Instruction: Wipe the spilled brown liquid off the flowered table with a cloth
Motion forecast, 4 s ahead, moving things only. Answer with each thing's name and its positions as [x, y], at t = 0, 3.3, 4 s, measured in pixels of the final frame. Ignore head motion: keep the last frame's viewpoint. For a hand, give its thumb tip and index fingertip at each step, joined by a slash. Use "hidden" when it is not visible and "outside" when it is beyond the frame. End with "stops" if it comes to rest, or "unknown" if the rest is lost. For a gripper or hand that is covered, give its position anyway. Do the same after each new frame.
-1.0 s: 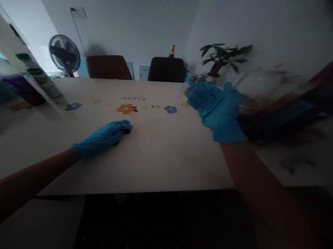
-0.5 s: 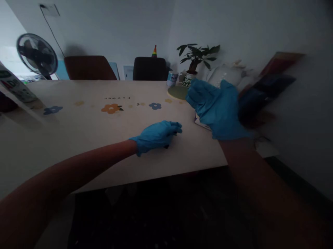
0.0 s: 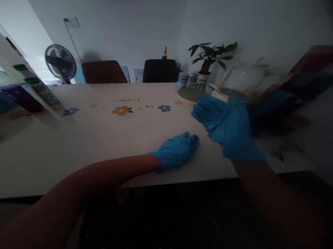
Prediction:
dark wiping cloth: hidden [125, 145] [104, 146]
right hand: [225, 96]/[208, 96] [126, 145]/[119, 150] [108, 144]/[95, 148]

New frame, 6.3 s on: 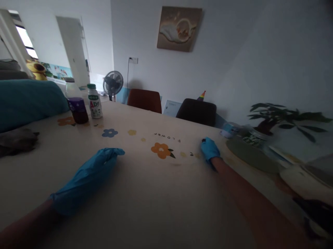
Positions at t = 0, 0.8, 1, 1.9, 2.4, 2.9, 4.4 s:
dark wiping cloth: [204, 142] [142, 136] [134, 150] [208, 158] [146, 153] [203, 179] hidden
left hand: [112, 159]/[119, 151] [108, 155]/[118, 150] [106, 152]/[115, 148] stops
right hand: [202, 143]/[200, 141] [143, 140]/[136, 133] [137, 154]/[126, 146] [205, 160]/[201, 154] [148, 157]/[144, 147] [213, 182]/[203, 170] unknown

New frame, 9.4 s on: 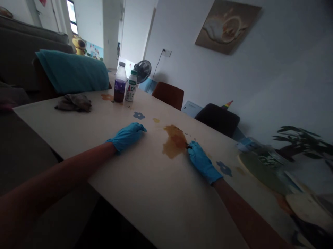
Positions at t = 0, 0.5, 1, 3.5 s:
dark wiping cloth: [189, 147] [190, 147] hidden [195, 155]
right hand: [188, 149]/[186, 147] [193, 144]/[190, 139] unknown

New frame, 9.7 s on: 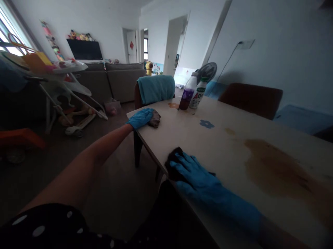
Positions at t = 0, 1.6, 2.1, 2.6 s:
dark wiping cloth: [178, 166] outside [199, 162] hidden
right hand: [175, 180]/[168, 163] outside [200, 173]/[192, 156] unknown

